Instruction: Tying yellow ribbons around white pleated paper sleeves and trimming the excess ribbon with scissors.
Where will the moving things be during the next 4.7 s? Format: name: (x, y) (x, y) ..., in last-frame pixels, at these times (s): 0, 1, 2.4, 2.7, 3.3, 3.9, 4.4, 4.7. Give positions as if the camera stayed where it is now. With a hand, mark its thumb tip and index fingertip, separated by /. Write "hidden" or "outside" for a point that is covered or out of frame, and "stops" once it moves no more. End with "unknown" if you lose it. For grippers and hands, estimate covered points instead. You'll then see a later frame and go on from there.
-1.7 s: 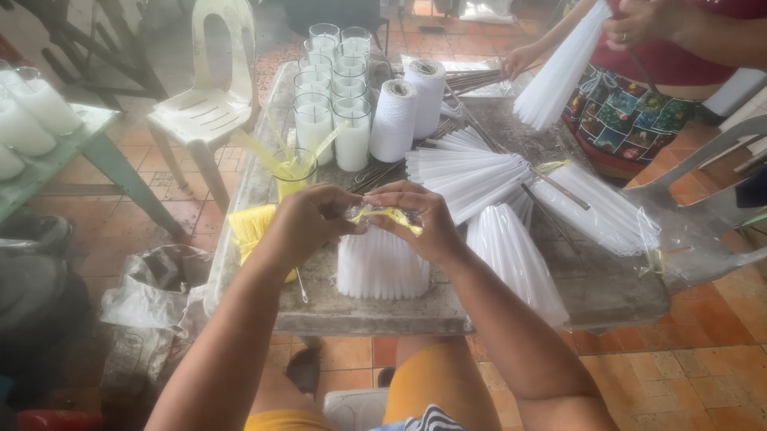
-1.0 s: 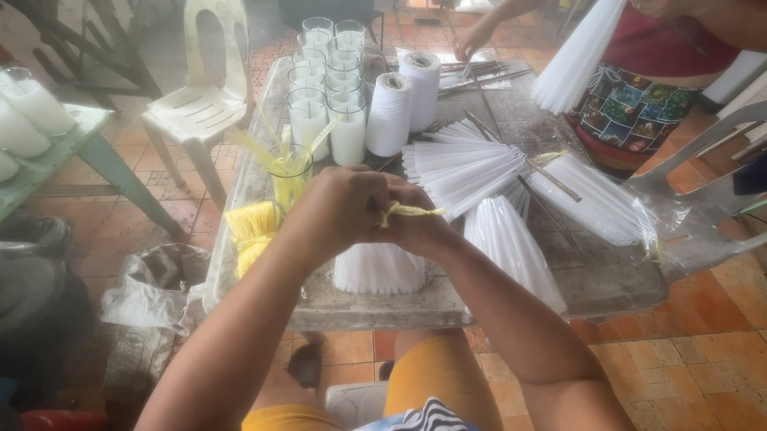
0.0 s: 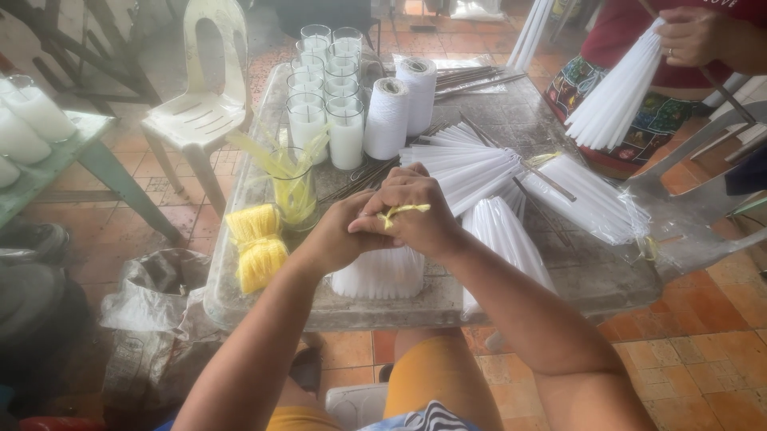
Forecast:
left hand: (405, 242)/(398, 215) (406, 230)/(402, 220) (423, 250)/(417, 228) (417, 229)/(413, 224) (435, 234)/(409, 224) (353, 148)/(353, 148) (408, 173)/(416, 177) (417, 165)/(425, 173)
right hand: (349, 225)/(366, 219) (410, 217)/(407, 212) (406, 218)/(406, 221) (420, 251)/(410, 150) (387, 249)/(369, 230) (369, 228)/(371, 249) (357, 231)/(370, 250) (363, 227)/(372, 247)

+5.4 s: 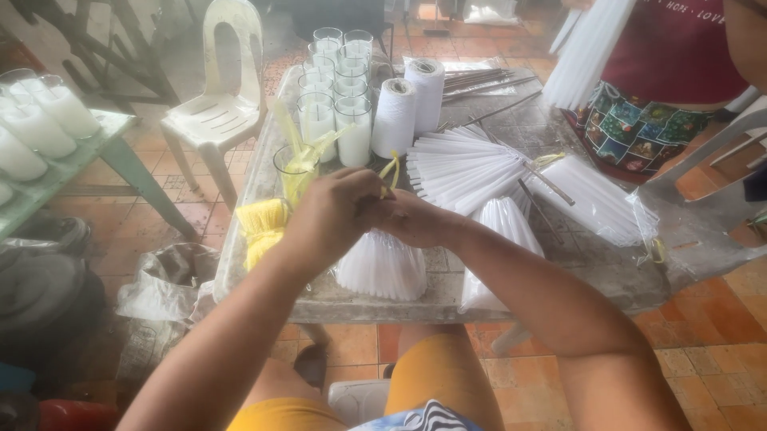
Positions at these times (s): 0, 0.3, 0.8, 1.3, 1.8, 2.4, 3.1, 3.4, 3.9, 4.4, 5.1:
left hand: (395, 205)/(381, 198) (369, 155)/(350, 166) (393, 205)/(392, 192) (393, 253)/(401, 208) (406, 238)/(410, 231) (423, 243)/(433, 210) (395, 208)/(404, 189) (375, 165)/(379, 168) (333, 167)/(337, 173) (340, 157)/(329, 151) (432, 176)/(417, 188)
right hand: (350, 209)/(368, 235) (356, 222)/(370, 236) (354, 221)/(355, 226) (350, 236)/(363, 229) (405, 240)/(374, 133) (364, 242)/(350, 225) (363, 219)/(370, 237) (362, 228)/(367, 242) (366, 236)/(373, 248) (366, 223)/(374, 241) (362, 243)/(370, 244)

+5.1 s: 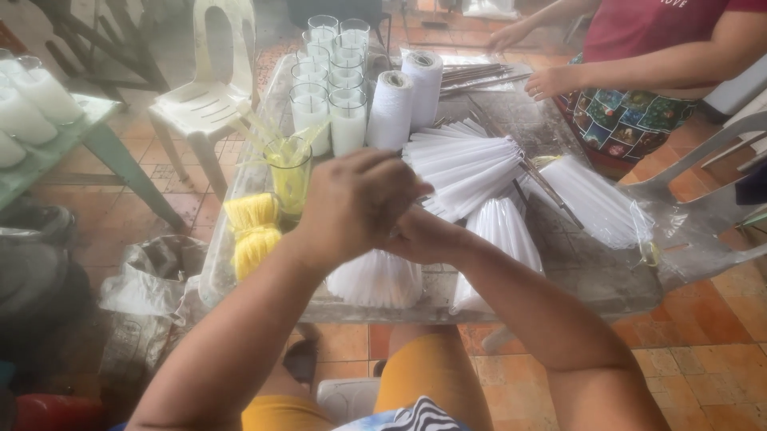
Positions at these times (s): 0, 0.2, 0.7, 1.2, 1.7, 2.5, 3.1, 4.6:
white pleated bundle in clear plastic with yellow loop: (375, 275) (371, 272) (373, 259) (373, 258) (370, 258) (368, 261) (370, 262) (361, 257)
pale yellow ribbon strip: hidden hidden hidden hidden (361, 159) (352, 208) (347, 210) (334, 231)
left hand: (430, 181)/(413, 193) (394, 197)/(384, 202) (244, 136)/(241, 136) (327, 143)/(303, 145) (372, 181)/(360, 187) (349, 235)/(345, 218) (346, 244)/(339, 200) (320, 251)/(322, 256)
right hand: (355, 246)/(363, 247) (358, 240)/(353, 240) (359, 215)/(367, 232) (358, 215)/(369, 236) (350, 211)/(361, 229) (358, 210)/(372, 230) (359, 214)/(373, 234) (351, 213)/(370, 218)

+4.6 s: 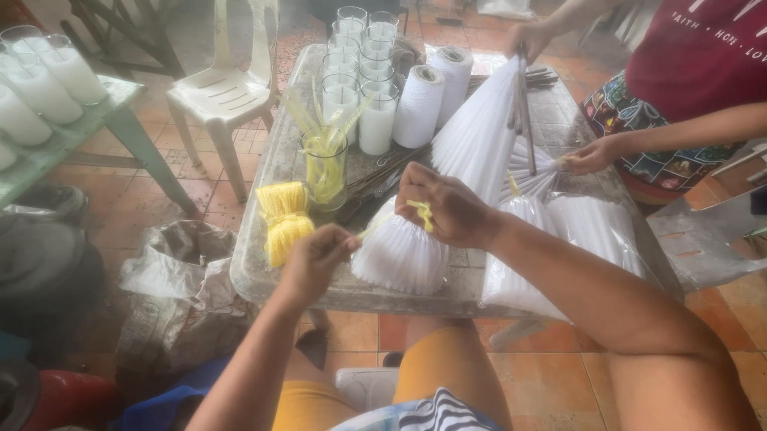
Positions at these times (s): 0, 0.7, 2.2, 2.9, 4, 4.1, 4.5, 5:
white pleated bundle in clear plastic with yellow loop: (400, 251) (396, 252) (417, 258) (422, 261) (425, 255) (421, 255) (415, 254) (428, 260)
pale yellow ribbon strip: (373, 225) hidden (387, 245) (400, 249) (405, 211) (403, 215) (401, 234) (415, 227)
left hand: (356, 243)/(357, 249) (466, 241)/(470, 254) (403, 248)/(384, 261) (403, 249)/(407, 249) (388, 222)/(392, 194) (370, 230)/(391, 213) (375, 241)/(391, 233) (408, 246)/(412, 249)
right hand: (393, 208)/(410, 214) (382, 196)/(406, 207) (383, 187)/(401, 204) (389, 187)/(409, 213) (425, 241)/(429, 244) (418, 237)/(417, 240) (418, 228)/(413, 220) (414, 231)/(421, 213)

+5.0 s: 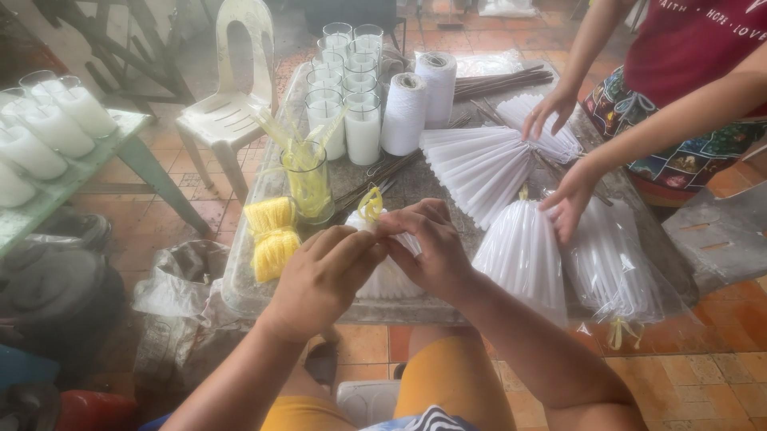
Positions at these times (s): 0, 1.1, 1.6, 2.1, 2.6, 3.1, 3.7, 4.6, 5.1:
white pleated bundle in clear plastic with yellow loop: (386, 266) (367, 269) (360, 267) (370, 258) (374, 259) (374, 259) (378, 240) (363, 256) (364, 255)
pale yellow ribbon strip: (378, 232) (372, 241) (369, 246) (371, 245) (379, 232) (381, 235) (389, 192) (372, 212) (368, 215)
left hand: (371, 252)/(375, 255) (371, 247)/(378, 246) (365, 252)/(371, 248) (350, 240)/(352, 242) (332, 227)/(332, 239) (349, 216)/(348, 221) (362, 207)/(369, 198) (366, 224)/(373, 223) (365, 219)/(365, 213)
right hand: (380, 237)/(381, 218) (378, 252)/(377, 249) (368, 256)/(375, 263) (403, 258)/(399, 269) (416, 241)/(417, 249) (410, 254)/(413, 259) (418, 193)/(416, 188) (373, 221)/(397, 174) (376, 223)/(399, 173)

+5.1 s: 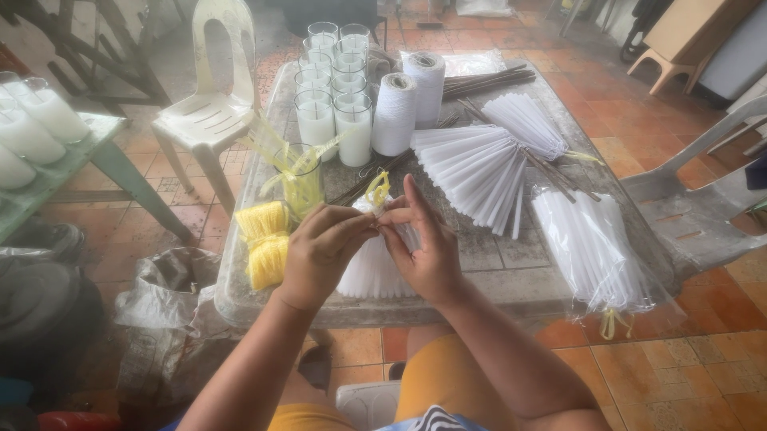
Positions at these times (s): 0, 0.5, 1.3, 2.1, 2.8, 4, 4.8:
white pleated bundle in clear plastic with yellow loop: (375, 259) (376, 256) (369, 254) (363, 256) (371, 249) (390, 247) (384, 244)
pale yellow ribbon strip: (376, 218) (373, 223) (375, 226) (375, 223) (373, 212) (389, 215) (375, 198)
left hand: (374, 222)/(374, 216) (367, 226)/(368, 225) (365, 228)/(372, 228) (368, 228)/(373, 228) (344, 190)/(342, 191) (382, 222)/(391, 216) (385, 219)/(356, 187)
right hand: (383, 226)/(409, 176) (383, 230)/(405, 186) (364, 248)/(382, 228) (373, 234)/(372, 232) (400, 226)/(398, 229) (387, 223)/(391, 225) (398, 199)/(385, 206)

